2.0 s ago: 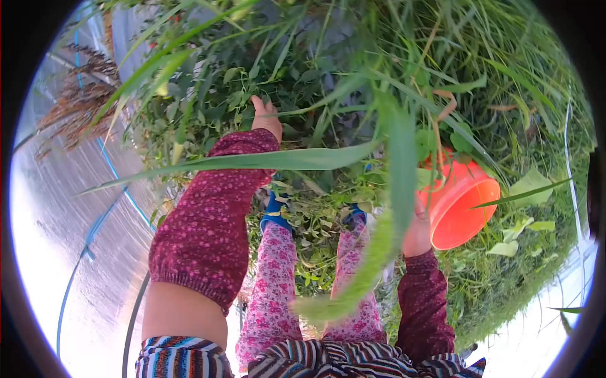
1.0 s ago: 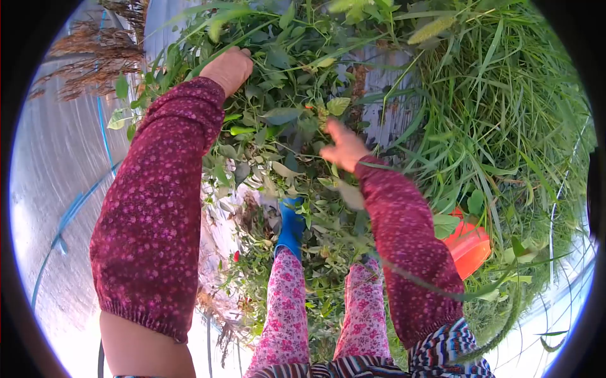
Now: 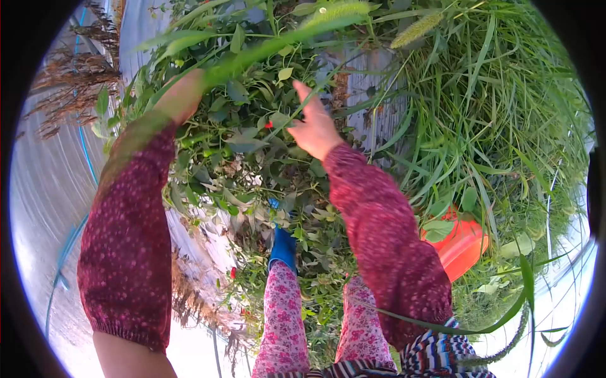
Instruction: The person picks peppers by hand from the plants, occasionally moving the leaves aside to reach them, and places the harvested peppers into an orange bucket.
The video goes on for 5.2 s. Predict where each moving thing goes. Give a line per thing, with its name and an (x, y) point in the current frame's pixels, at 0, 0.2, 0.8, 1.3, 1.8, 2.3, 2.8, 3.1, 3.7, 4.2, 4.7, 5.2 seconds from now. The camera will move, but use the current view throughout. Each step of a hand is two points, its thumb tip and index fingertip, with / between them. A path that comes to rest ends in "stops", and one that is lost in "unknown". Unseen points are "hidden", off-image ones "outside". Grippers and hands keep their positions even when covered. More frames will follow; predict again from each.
handful of green peppers: hidden hidden hidden hidden hidden (332, 125) hidden hidden hidden (313, 172) (328, 182) (349, 193)
left hand: (193, 98)/(200, 93) (225, 114)/(234, 101) (261, 96)/(270, 75) (260, 98)/(271, 82) (266, 105)/(276, 87) (262, 98)/(273, 80) (261, 91)/(272, 75) (264, 91)/(273, 75) (269, 96)/(277, 79) (297, 102)/(306, 87) (325, 135)/(310, 126) (335, 160)/(323, 164)
right hand: (292, 124)/(298, 87) (263, 126)/(268, 88) (326, 111)/(319, 108) (298, 94)/(294, 72) (302, 92)/(302, 85) (323, 110)/(319, 111) (274, 171)/(270, 165) (292, 156)/(288, 148) (272, 154)/(274, 139) (305, 147)/(303, 151) (319, 152)/(318, 153) (361, 181)/(357, 185)

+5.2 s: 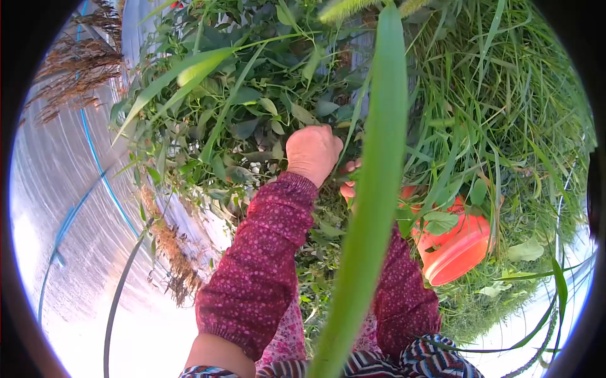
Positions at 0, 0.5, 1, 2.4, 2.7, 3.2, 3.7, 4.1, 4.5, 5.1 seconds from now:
handful of green peppers: (349, 174) (377, 191) (328, 206) hidden hidden (347, 213) hidden hidden hidden hidden
red chili pepper: hidden hidden hidden hidden hidden hidden hidden hidden (337, 176) (319, 188)
left hand: (336, 138)/(323, 143) (305, 172)/(306, 165) (314, 201)/(314, 192) (326, 152)/(325, 148) (302, 159)/(301, 151) (307, 163)/(313, 155) (313, 174)/(311, 163) (336, 181)/(334, 178) (324, 188)/(321, 188) (323, 196)/(318, 184)
right hand: (363, 162)/(359, 167) (403, 167)/(386, 171) (334, 181)/(329, 186) (292, 233)/(285, 228) (291, 246)/(286, 239) (335, 199)/(328, 182) (311, 217)/(306, 190) (310, 236)/(299, 217) (302, 239)/(298, 226) (334, 176)/(340, 175)

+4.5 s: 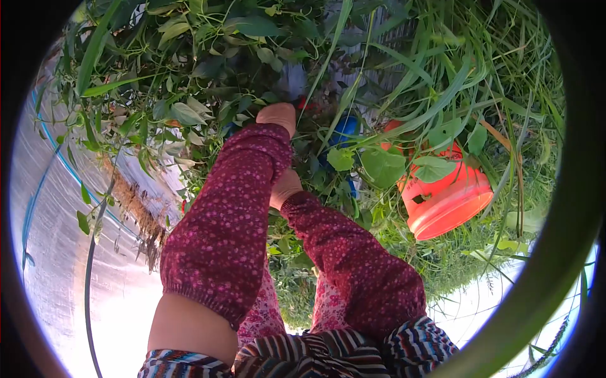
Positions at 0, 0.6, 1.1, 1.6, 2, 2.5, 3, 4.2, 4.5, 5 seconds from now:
red chili pepper: (303, 104) (280, 118) (284, 135) (286, 155) (287, 157) (294, 147) (305, 126) hidden hidden hidden
red chili pepper: (305, 101) (305, 101) (316, 109) (333, 115) (321, 100) (335, 113) (360, 116) hidden hidden hidden
left hand: (287, 120)/(284, 119) (284, 129)/(279, 114) (290, 147)/(286, 138) (288, 163)/(284, 154) (289, 166)/(285, 157) (296, 154)/(293, 148) (307, 134)/(302, 123) (264, 127)/(244, 94) (281, 174)/(266, 145) (300, 192)/(290, 179)
right hand: (260, 182)/(255, 167) (301, 105)/(309, 104) (307, 118)/(310, 108) (327, 128)/(327, 123) (317, 103)/(319, 102) (324, 116)/(320, 114) (360, 125)/(358, 119) (445, 224)/(440, 216) (391, 198)/(379, 185) (274, 158)/(271, 152)

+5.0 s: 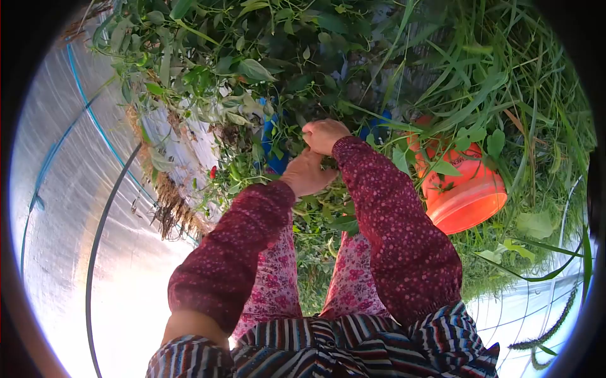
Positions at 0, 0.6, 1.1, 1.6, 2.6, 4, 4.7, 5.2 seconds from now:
left hand: (332, 165)/(324, 153) (230, 109)/(228, 107) (197, 114)/(210, 100) (269, 136)/(286, 125) (288, 199)/(287, 193) (280, 170)/(276, 165) (254, 59)/(253, 60) (232, 58)/(237, 56)
right hand: (311, 132)/(307, 127) (329, 146)/(318, 141) (337, 150)/(326, 147) (335, 152)/(323, 150) (326, 166)/(316, 167) (282, 162)/(288, 163) (279, 143)/(281, 111) (279, 129)/(282, 93)

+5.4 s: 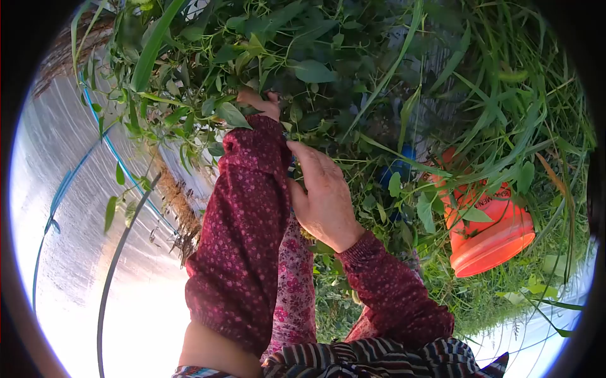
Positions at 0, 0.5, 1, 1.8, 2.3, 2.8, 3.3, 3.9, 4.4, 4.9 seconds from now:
handful of green peppers: hidden hidden hidden (231, 216) (323, 152) (324, 176) (309, 171) (312, 174) (313, 172) (315, 165)
small green pepper: hidden hidden hidden hidden hidden hidden (197, 175) hidden hidden (253, 152)
left hand: (252, 90)/(251, 84) (208, 79)/(215, 90) (227, 162)/(233, 160) (245, 217)/(247, 204) (326, 197)/(301, 141) (223, 130)/(224, 118) (208, 156)/(202, 150) (271, 66)/(274, 48) (243, 71)/(251, 56) (285, 121)/(282, 84)
right hand: (293, 182)/(295, 144) (286, 174)/(288, 144) (278, 164)/(274, 148) (319, 132)/(321, 114) (330, 146)/(308, 128) (326, 141)/(315, 131) (304, 140)/(296, 135) (306, 142)/(298, 137) (306, 140)/(301, 138) (324, 131)/(313, 127)

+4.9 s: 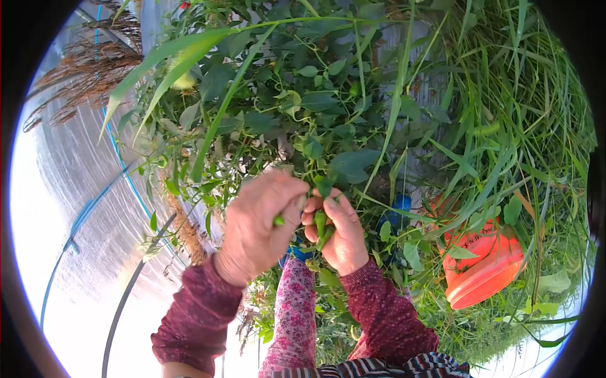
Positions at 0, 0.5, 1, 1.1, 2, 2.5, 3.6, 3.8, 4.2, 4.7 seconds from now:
handful of green peppers: (321, 225) (325, 209) (314, 229) (316, 225) (320, 213) (316, 212) (349, 202) (355, 201) (345, 204) (343, 203)
left hand: (300, 198)/(299, 174) (326, 229)/(312, 188) (268, 170)/(252, 150) (277, 177)/(262, 162) (271, 167)/(279, 161) (248, 125)/(247, 124) (241, 196)/(254, 188) (262, 195)/(260, 185) (292, 209)/(293, 195) (330, 239)/(329, 219)
right hand: (328, 200)/(319, 196) (321, 212)/(315, 194) (320, 228)/(305, 205) (314, 222)/(306, 200) (307, 202)/(309, 194) (302, 206)/(309, 195) (362, 181)/(347, 175) (368, 182)/(353, 177) (352, 185)/(343, 179) (331, 194)/(335, 184)

